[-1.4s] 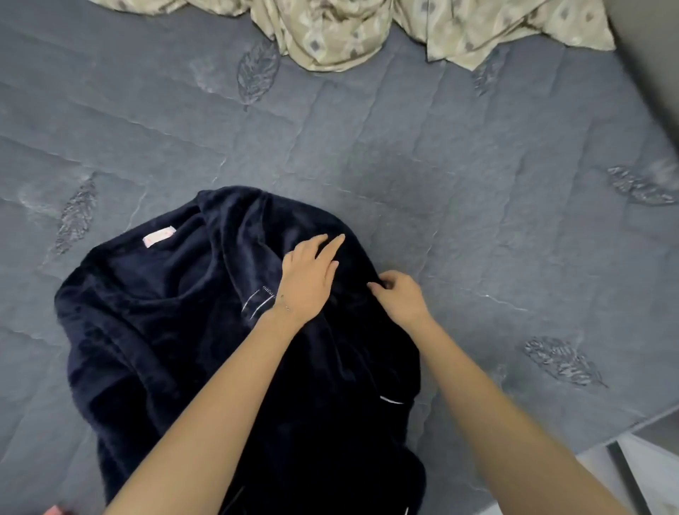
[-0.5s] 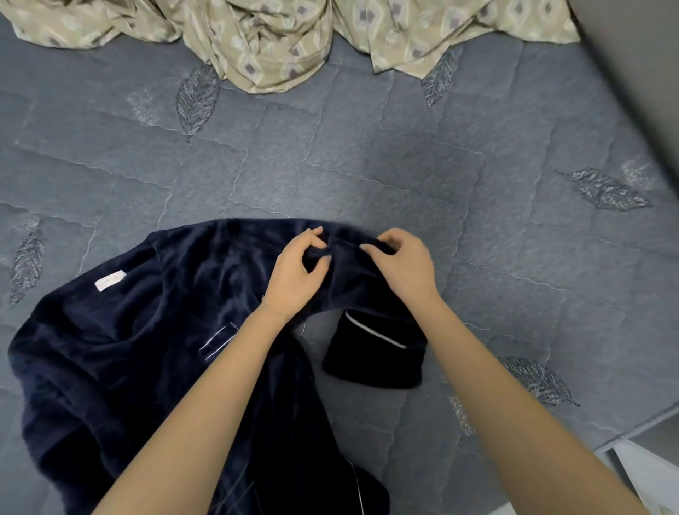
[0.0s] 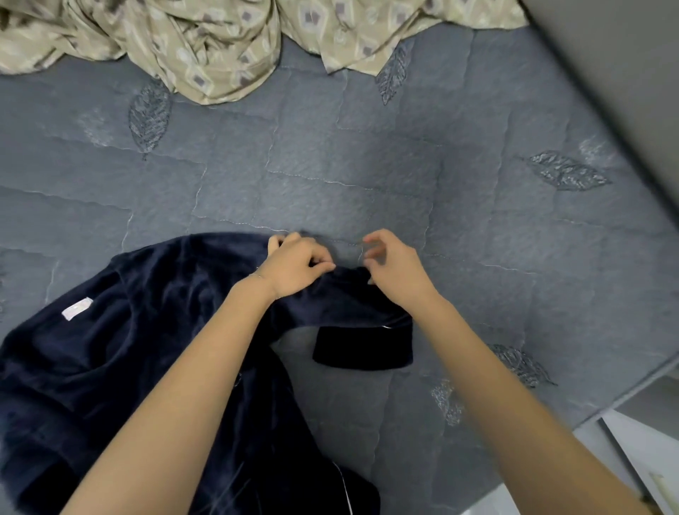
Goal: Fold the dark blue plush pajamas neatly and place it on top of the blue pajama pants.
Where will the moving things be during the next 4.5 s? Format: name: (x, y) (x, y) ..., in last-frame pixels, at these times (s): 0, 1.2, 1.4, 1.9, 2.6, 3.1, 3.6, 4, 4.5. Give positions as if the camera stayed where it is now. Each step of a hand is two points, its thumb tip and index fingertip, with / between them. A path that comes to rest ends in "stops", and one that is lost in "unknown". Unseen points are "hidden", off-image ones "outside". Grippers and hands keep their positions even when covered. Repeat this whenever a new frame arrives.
dark blue plush pajama top: (154, 388) (158, 408) (162, 408) (153, 427) (143, 483) (135, 492) (122, 493) (88, 511) outside
left hand: (334, 261)/(331, 271) (329, 281)/(325, 242) (331, 284)/(319, 239) (296, 290)/(273, 249) (58, 454)/(10, 428) (1, 514)/(12, 491) outside outside outside
right hand: (368, 259)/(362, 242) (417, 243)/(439, 212) (433, 237)/(450, 222) (346, 248)/(366, 209) (98, 408)/(98, 357) (0, 480)/outside (9, 489)/outside outside outside

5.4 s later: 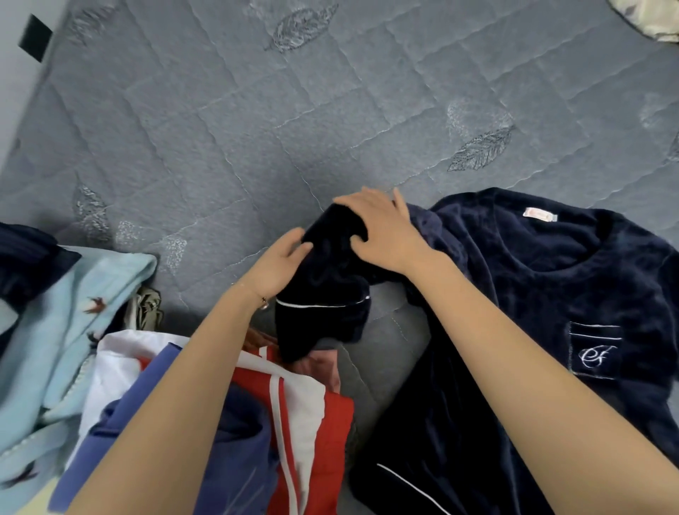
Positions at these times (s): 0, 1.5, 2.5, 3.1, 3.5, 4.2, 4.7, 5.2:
dark blue plush pajama top: (515, 361) (550, 378) (543, 371) (537, 384) (520, 376) (521, 398) (520, 398) (526, 405)
left hand: (313, 243)/(318, 248) (540, 235)/(540, 243) (573, 321)/(598, 292) (535, 369)/(544, 331) (443, 421)/(423, 388) (402, 498)/(394, 463) outside/(533, 507) outside
right hand: (357, 237)/(336, 198) (536, 295)/(549, 252) (669, 289)/(663, 296) (590, 361)/(619, 321) (587, 463)/(619, 428) outside outside outside

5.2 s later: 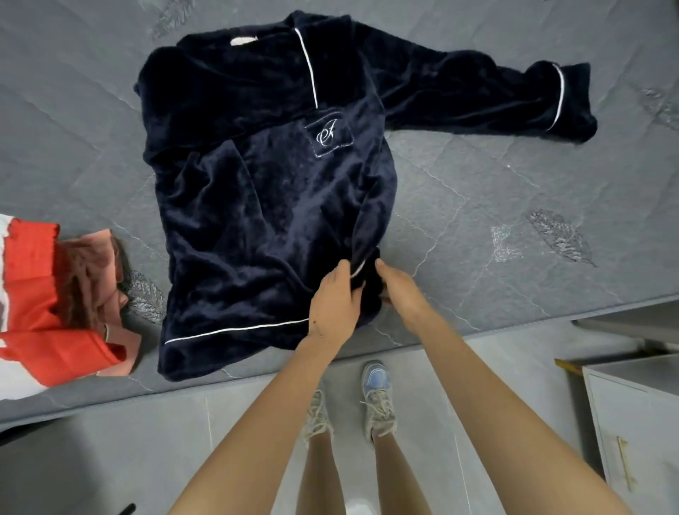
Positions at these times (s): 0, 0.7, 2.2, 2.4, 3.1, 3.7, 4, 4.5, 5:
dark blue plush pajama top: (271, 191) (278, 192) (284, 183) (284, 183) (299, 146) (302, 142) (284, 175) (294, 203) (292, 207)
left hand: (361, 281)/(348, 275) (351, 269)/(341, 255) (443, 190)/(426, 150) (459, 150)/(440, 110) (495, 114)/(490, 81) (512, 55)/(507, 69) (442, 43)/(418, 47) (212, 42)/(214, 26) (151, 74)/(155, 75)
right hand: (377, 260)/(362, 269) (418, 252)/(429, 253) (479, 191)/(501, 158) (507, 156)/(536, 122) (565, 93)/(581, 86) (509, 55)/(535, 36) (419, 83)/(406, 67) (281, 85)/(302, 56) (259, 95)/(267, 64)

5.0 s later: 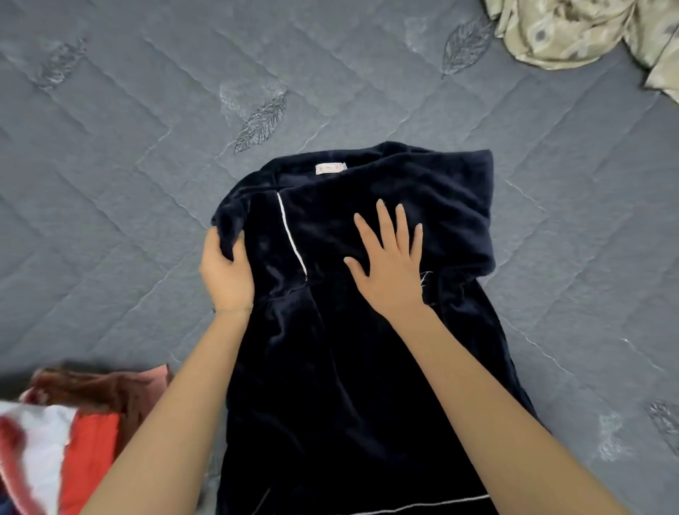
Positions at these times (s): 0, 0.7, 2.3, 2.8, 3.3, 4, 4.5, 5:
dark blue plush pajama top: (355, 329) (359, 325) (377, 295) (369, 303) (369, 308) (348, 316) (351, 328) (351, 349)
left hand: (236, 233)/(240, 228) (342, 240)/(350, 217) (447, 201)/(426, 198) (460, 219)/(445, 223) (428, 254)/(431, 219) (243, 221)/(218, 220) (234, 243)/(232, 202) (306, 314)/(291, 271)
right hand: (349, 255)/(361, 217) (338, 209)/(344, 208) (492, 137)/(489, 151) (483, 208)/(494, 229) (454, 218)/(425, 183) (384, 229)/(394, 192) (413, 231)/(430, 190) (372, 310)/(393, 261)

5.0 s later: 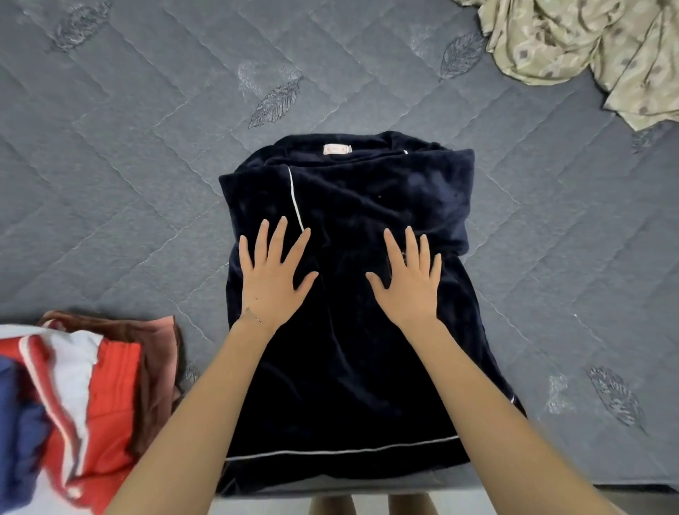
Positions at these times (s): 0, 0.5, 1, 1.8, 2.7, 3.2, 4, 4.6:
dark blue plush pajama top: (350, 303) (358, 304) (361, 309) (375, 282) (345, 187) (345, 197) (348, 196) (273, 157)
left hand: (313, 270)/(302, 231) (279, 400)/(254, 358) (269, 424)/(238, 428) (324, 307)/(297, 295) (226, 116)/(216, 149) (290, 174)/(268, 155) (359, 234)/(354, 199) (231, 183)/(250, 184)
right hand: (370, 270)/(391, 228) (444, 379)/(463, 329) (461, 411)/(494, 369) (439, 300)/(437, 298) (475, 103)/(452, 119) (420, 170)/(440, 150) (445, 181)/(444, 183) (272, 149)/(281, 135)

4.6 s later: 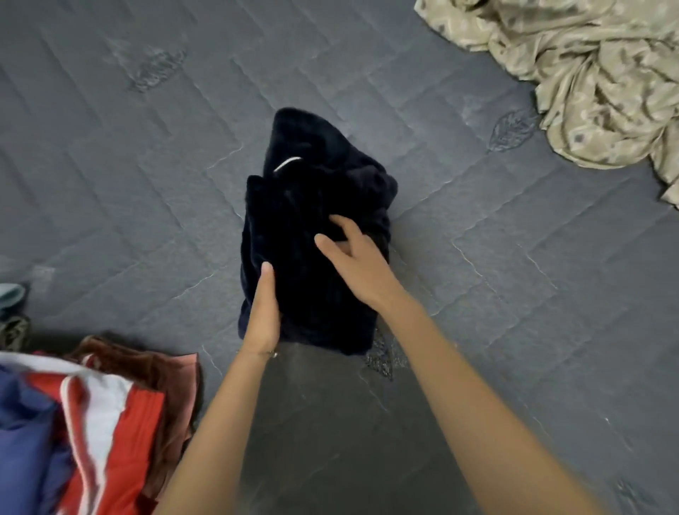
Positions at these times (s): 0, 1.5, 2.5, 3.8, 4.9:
dark blue plush pajama top: (316, 239) (360, 332) (380, 388) outside outside
left hand: (273, 259)/(289, 252) (301, 343)/(291, 321) (336, 415)/(311, 389) outside outside
right hand: (316, 236)/(326, 215) (387, 375)/(391, 344) (414, 394)/(439, 345) outside outside/(29, 488)

